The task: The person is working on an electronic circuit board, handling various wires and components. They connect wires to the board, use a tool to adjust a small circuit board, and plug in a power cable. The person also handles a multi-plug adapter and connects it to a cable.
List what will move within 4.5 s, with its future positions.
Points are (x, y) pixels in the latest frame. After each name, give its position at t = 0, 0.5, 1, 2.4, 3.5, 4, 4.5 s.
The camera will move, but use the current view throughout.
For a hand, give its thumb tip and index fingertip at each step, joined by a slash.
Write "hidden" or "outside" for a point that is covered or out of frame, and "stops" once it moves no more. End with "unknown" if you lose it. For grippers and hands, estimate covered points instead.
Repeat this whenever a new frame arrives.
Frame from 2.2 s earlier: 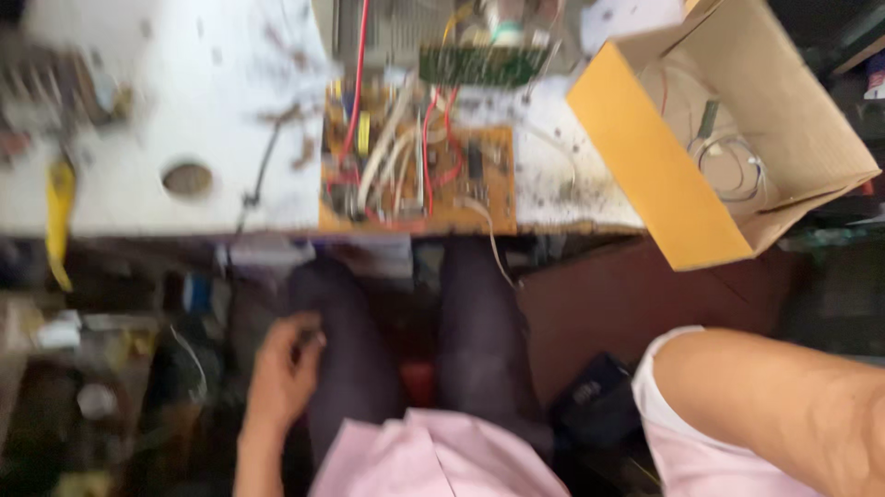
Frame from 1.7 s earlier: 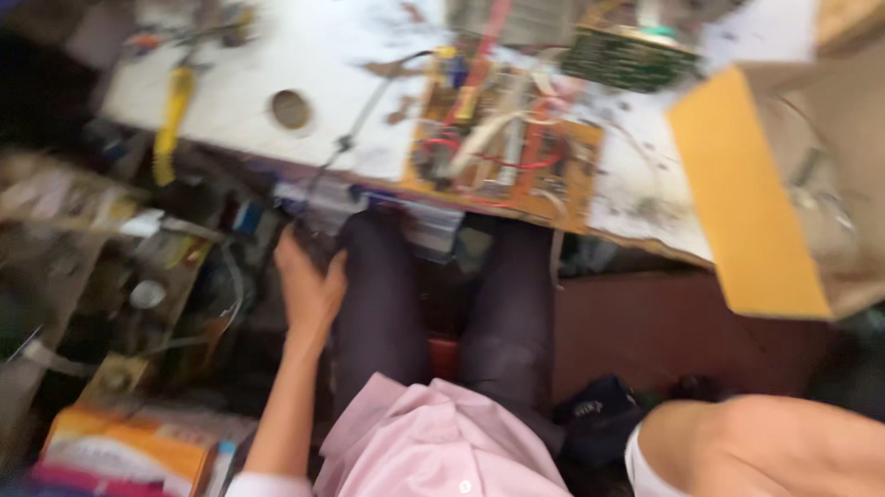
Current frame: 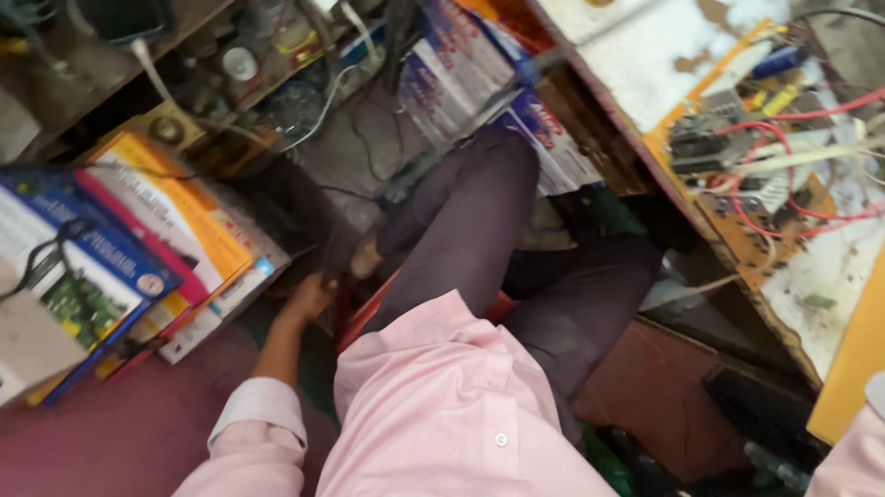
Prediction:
black power cord with plug: (532, 69) (571, 155) (554, 95) (641, 79) (628, 79) stops
left hand: (347, 271)/(343, 263) (333, 291)/(325, 277) (349, 231)/(339, 210) (561, 286)/(576, 266) (717, 363)/(712, 352) (868, 309)/outside (849, 304)/(868, 281)

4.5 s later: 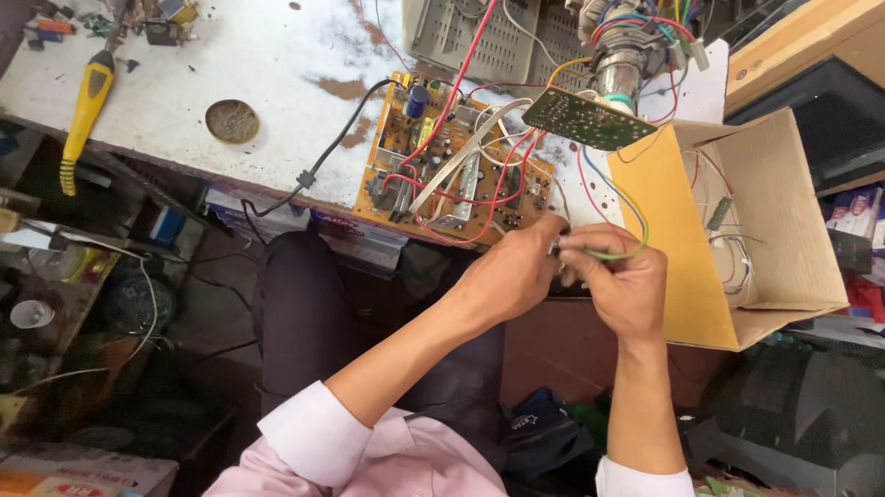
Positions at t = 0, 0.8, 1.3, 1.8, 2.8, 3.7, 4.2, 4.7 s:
orange circuit board: (454, 168) (453, 171) (455, 170) (462, 185) (458, 183) (458, 186) (462, 180) (462, 178)
multicoloured wire bundle with white connector: (633, 228) (526, 62) (559, 64) (503, 77) (483, 86) (488, 76) (484, 90) (484, 90)
thin white wire with connector and LED: (561, 196) (561, 196) (561, 196) (561, 196) (561, 196) (561, 196) (548, 215) (517, 168)
left hand: (555, 255)/(558, 229) (422, 244)/(399, 136) (431, 235)/(434, 137) (405, 249)/(432, 144) (407, 228)/(412, 159) (408, 233)/(412, 160) (410, 240)/(417, 159) (404, 234)/(434, 191)
right hand: (571, 252)/(574, 240) (472, 104)/(477, 100) (486, 106)/(494, 101) (473, 166)/(472, 162) (443, 178)/(442, 166) (461, 178)/(450, 154) (547, 230)/(543, 219) (503, 169)/(500, 160)

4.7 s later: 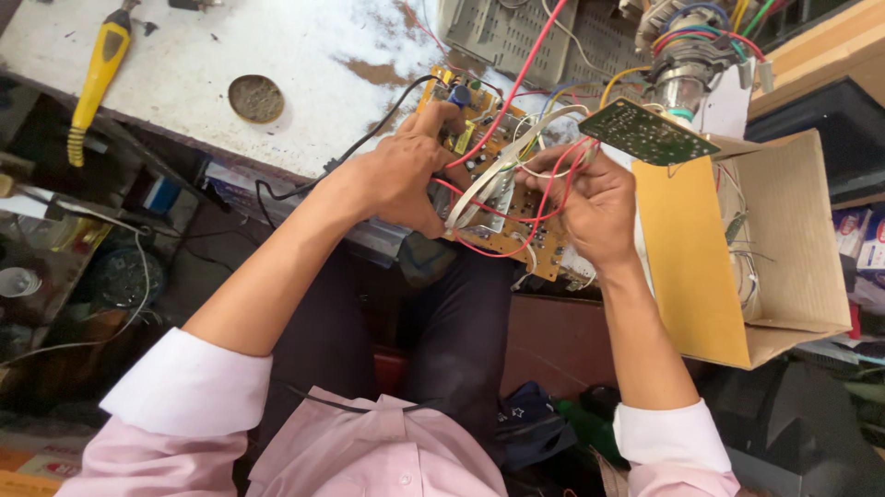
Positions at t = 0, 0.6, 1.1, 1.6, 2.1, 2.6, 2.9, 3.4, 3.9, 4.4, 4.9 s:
black power cord with plug: (332, 166) (332, 166) (332, 166) (332, 166) (332, 166) (332, 166) (332, 166) (332, 166) (396, 410) (431, 368) (256, 226)
thin white wire with connector and LED: (556, 175) (545, 162) (547, 167) (545, 172) (551, 169) (553, 171) (549, 162) (586, 218) stops
left hand: (433, 234)/(468, 192) (431, 232)/(468, 192) (451, 233)/(452, 181) (460, 222)/(453, 190) (453, 218)/(452, 163) (452, 220)/(457, 160) (453, 220)/(454, 166) (451, 213)/(453, 168) (402, 395)/(397, 384) (399, 410)/(396, 384) outside
right hand: (545, 176)/(542, 166) (525, 185)/(514, 180) (497, 179)/(493, 171) (481, 200)/(474, 190) (487, 200)/(487, 186) (482, 202)/(483, 189) (474, 199)/(485, 177) (618, 272)/(612, 263) (495, 392)/(490, 380) (495, 389)/(483, 384) (372, 336)/(359, 324)

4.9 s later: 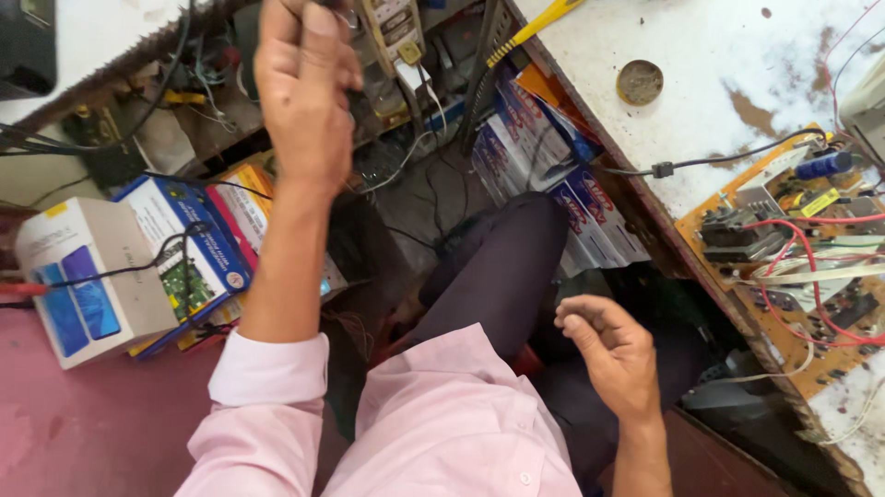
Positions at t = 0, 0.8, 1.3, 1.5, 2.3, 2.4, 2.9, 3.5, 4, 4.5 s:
black power cord with plug: (608, 171) (600, 171) (597, 168) (655, 170) stops
left hand: (345, 30)/(350, 17) (403, 16)/(417, 27) outside/(411, 5) outside (405, 144)/(387, 152) (435, 171)/(413, 173) (530, 290)/(492, 221) (564, 261)/(518, 204) (542, 264)/(509, 212) (493, 250)/(464, 239)
right hand: (570, 320)/(565, 304) (594, 322)/(589, 311) (596, 330)/(592, 322) (590, 333)/(585, 324) (677, 426)/(676, 428) (710, 447)/(703, 450) outside/(747, 488) outside (636, 412)/(679, 424) (703, 393)/(701, 390)

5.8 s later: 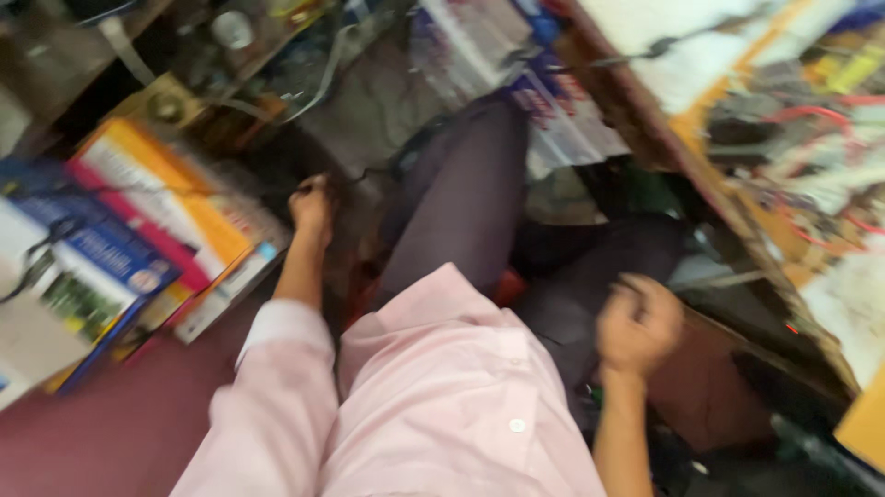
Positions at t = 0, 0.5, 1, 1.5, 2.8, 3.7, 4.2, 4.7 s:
black AV cable with yellow, red and white plugs: (315, 188) (326, 235) (489, 315) (551, 279) (582, 265) (563, 282) (559, 277) (581, 269)
AV socket block with white lead: (719, 282) (719, 282) (719, 282) (719, 282) (657, 323) (603, 264) (608, 262) (610, 261)
left hand: (323, 154)/(331, 158) (147, 242)/(174, 229) unknown
right hand: (628, 283)/(628, 274) (391, 259)/(395, 242) (625, 404)/(628, 382) (589, 312)/(591, 289) (655, 324)/(650, 305) (606, 261)/(597, 272) (606, 261)/(599, 280) (609, 256)/(605, 267)

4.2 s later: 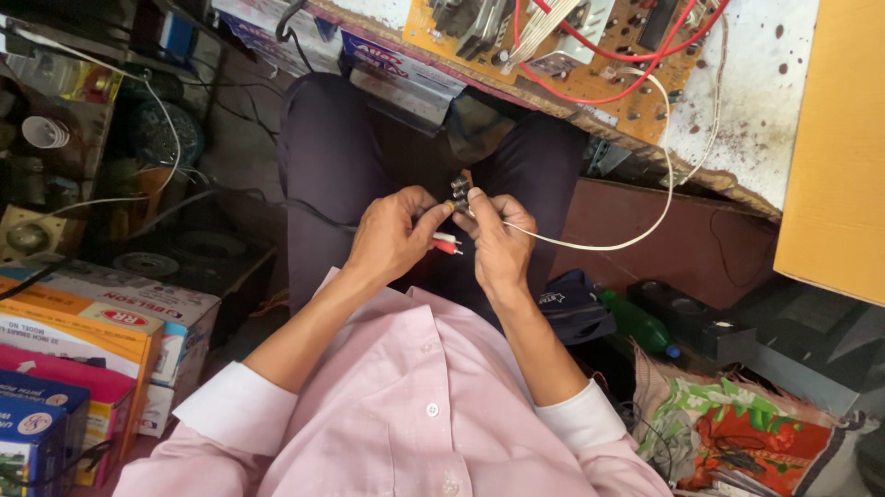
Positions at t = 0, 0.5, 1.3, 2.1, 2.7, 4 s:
black AV cable with yellow, red and white plugs: (429, 229) (436, 213) (435, 205) (437, 199) stops
left hand: (447, 207)/(434, 217) (453, 228)/(446, 195) (442, 216)/(426, 201) (418, 186)/(424, 189) (432, 193)/(428, 194) (443, 184)/(444, 182)
right hand: (475, 188)/(476, 211) (475, 182)/(477, 195) (476, 178)/(475, 184) (481, 173)/(482, 178) (483, 176)/(483, 179) (473, 177)/(467, 168)

